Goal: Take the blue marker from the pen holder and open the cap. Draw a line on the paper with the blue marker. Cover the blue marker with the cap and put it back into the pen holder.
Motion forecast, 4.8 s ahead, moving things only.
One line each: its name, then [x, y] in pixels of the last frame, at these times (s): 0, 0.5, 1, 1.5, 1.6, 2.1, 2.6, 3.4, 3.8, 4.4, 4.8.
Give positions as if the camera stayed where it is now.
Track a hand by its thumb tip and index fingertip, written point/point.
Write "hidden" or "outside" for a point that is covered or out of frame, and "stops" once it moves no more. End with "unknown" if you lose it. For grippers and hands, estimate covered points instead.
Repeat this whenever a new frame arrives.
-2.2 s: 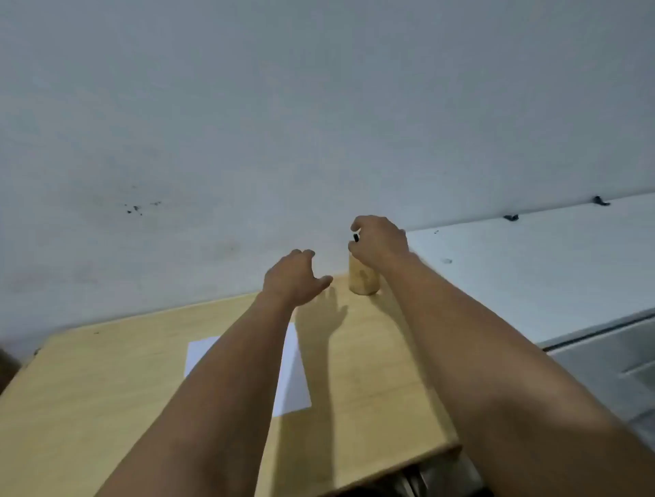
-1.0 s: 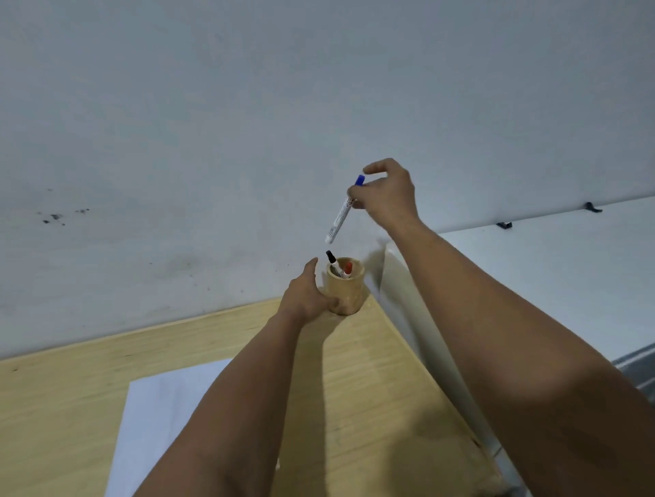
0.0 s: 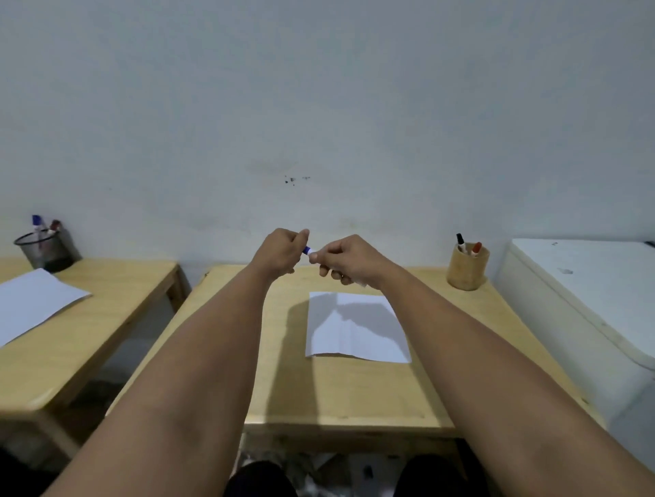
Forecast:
blue marker with white barrel: [316, 256] [366, 263] [367, 261] [346, 276] [342, 278] [339, 289] [335, 290] [343, 270] [342, 274] [354, 259] [379, 269]
blue marker cap: [306, 250] [299, 269] [294, 285] [289, 299] [289, 299] [289, 299] [289, 299] [289, 295] [299, 274] [336, 243] [367, 256]
left hand: [305, 230]/[298, 256] [298, 281]/[283, 286] [308, 290]/[290, 286] [328, 341]/[325, 317] [328, 341]/[326, 316] [319, 349]/[301, 312] [319, 349]/[300, 312] [290, 297]/[291, 295] [297, 269]/[301, 274] [337, 235]/[337, 241] [367, 250]/[370, 254]
right hand: [314, 258]/[316, 267] [358, 248]/[356, 247] [351, 258]/[350, 257] [332, 265]/[326, 274] [328, 270]/[320, 276] [321, 285]/[323, 298] [316, 286]/[316, 296] [316, 264]/[326, 276] [342, 266]/[327, 260] [354, 266]/[352, 254] [378, 273]/[378, 265]

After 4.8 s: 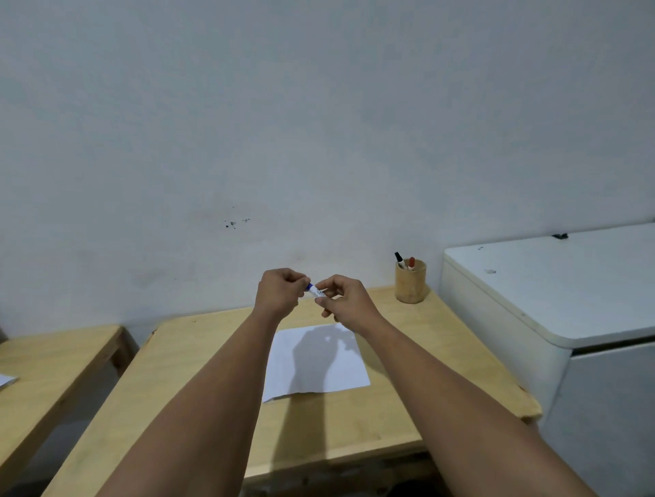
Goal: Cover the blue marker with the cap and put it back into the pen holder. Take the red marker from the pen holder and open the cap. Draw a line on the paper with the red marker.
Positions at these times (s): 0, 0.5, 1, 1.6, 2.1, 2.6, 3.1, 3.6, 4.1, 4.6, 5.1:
blue marker with white barrel: [322, 297] [403, 231] [414, 260] [403, 266] stops
blue marker cap: [308, 287] [397, 202] [413, 238] [399, 257] stops
red marker with white barrel: [410, 268] [410, 268] [410, 268] [412, 267] [409, 238] [291, 267] [300, 286] [307, 284] [287, 310] [290, 323] [287, 324]
red marker cap: [411, 262] [411, 262] [411, 262] [411, 259] [399, 207] [279, 262] [263, 291] [248, 317] [235, 340] stops
left hand: [305, 281]/[308, 285] [384, 259]/[368, 242] [415, 289]/[394, 265] [422, 288]/[406, 270] [382, 245]/[375, 260] [276, 249]/[279, 272] [243, 327]/[232, 332] [245, 338]/[226, 333] [272, 392]/[270, 360] [271, 390]/[249, 352] [271, 390]/[250, 354]
right hand: [319, 302]/[317, 293] [399, 218]/[400, 211] [412, 251]/[413, 246] [406, 259]/[409, 263] [403, 216]/[401, 221] [290, 265]/[285, 269] [303, 283]/[288, 274] [296, 271]/[289, 283] [265, 304]/[270, 321] [274, 324]/[275, 335] [268, 326]/[271, 338]

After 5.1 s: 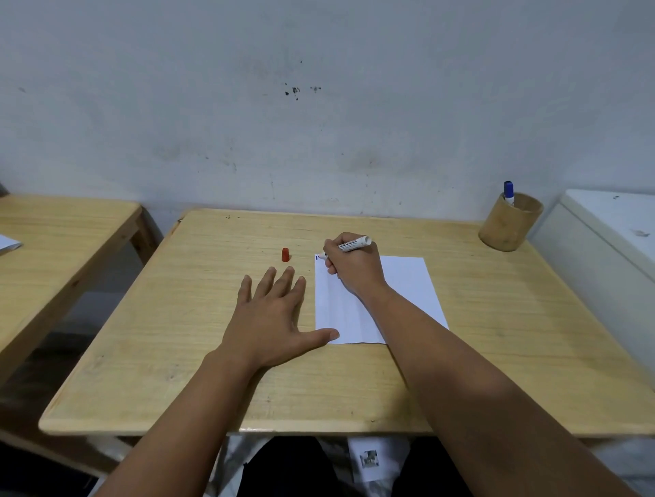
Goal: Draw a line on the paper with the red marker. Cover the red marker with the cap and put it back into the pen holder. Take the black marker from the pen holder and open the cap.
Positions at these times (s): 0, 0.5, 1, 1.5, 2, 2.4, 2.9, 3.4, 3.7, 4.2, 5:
red marker with white barrel: [349, 246] [354, 241] [374, 222] [399, 216] [440, 221] [551, 179] [537, 189] hidden hidden hidden [522, 208]
red marker cap: [286, 254] [286, 254] [320, 227] [371, 188] [427, 205] [540, 156] [547, 158] [529, 185] hidden hidden [529, 201]
black marker with white barrel: hidden hidden hidden hidden hidden hidden hidden hidden hidden [516, 205] [566, 148]
black marker cap: [524, 181] [524, 181] [524, 181] [524, 181] [524, 181] [524, 181] [524, 181] [524, 181] hidden hidden [611, 106]
left hand: [334, 329]/[303, 275] [300, 266]/[288, 248] [297, 247]/[299, 239] [360, 175]/[371, 176] [419, 194]/[428, 201] [507, 185]/[482, 168] [521, 230]/[493, 194] [521, 234]/[504, 199] [521, 235]/[503, 203] [520, 236]/[499, 204] [497, 217]/[475, 190]
right hand: [327, 245]/[328, 259] [330, 238]/[332, 251] [375, 218]/[361, 200] [396, 221]/[393, 208] [435, 222]/[431, 214] [537, 179]/[538, 171] [532, 183]/[537, 173] [513, 195]/[506, 189] [515, 190]/[517, 190] [518, 198]/[516, 199] [582, 101]/[578, 117]

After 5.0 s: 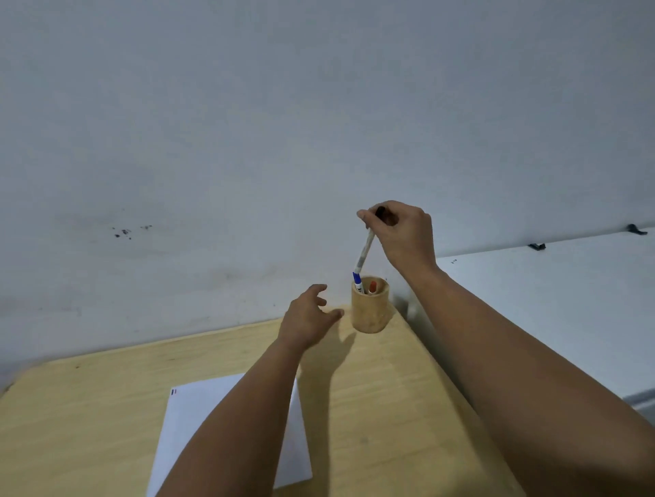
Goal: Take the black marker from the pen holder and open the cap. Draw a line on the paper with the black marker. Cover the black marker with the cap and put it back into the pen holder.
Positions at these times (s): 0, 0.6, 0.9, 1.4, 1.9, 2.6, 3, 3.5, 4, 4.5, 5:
black marker with white barrel: [366, 247] [264, 392] [189, 432] [153, 391] [231, 340] [210, 348] [205, 373] [209, 371] [209, 370] [202, 350] [191, 353]
black marker cap: [380, 213] [219, 362] [128, 405] [132, 381] [136, 390] [139, 400] [139, 400] [139, 400] [139, 400] [137, 398] [142, 333]
left hand: [343, 310]/[324, 285] [168, 343]/[175, 361] [112, 357]/[107, 423] [117, 356]/[100, 402] [143, 376]/[127, 391] [169, 468]/[167, 422] [166, 483]/[163, 425] outside/[146, 423] outside/[148, 429] [133, 402]/[142, 399] [135, 321]/[137, 331]
right hand: [362, 210]/[368, 221] [227, 369]/[221, 374] [144, 409]/[143, 415] [142, 386]/[130, 379] [236, 343]/[216, 346] [185, 340]/[179, 355] [178, 367]/[186, 386] [186, 378]/[194, 393] [184, 375]/[192, 392] [177, 357]/[178, 351] [189, 360]/[187, 339]

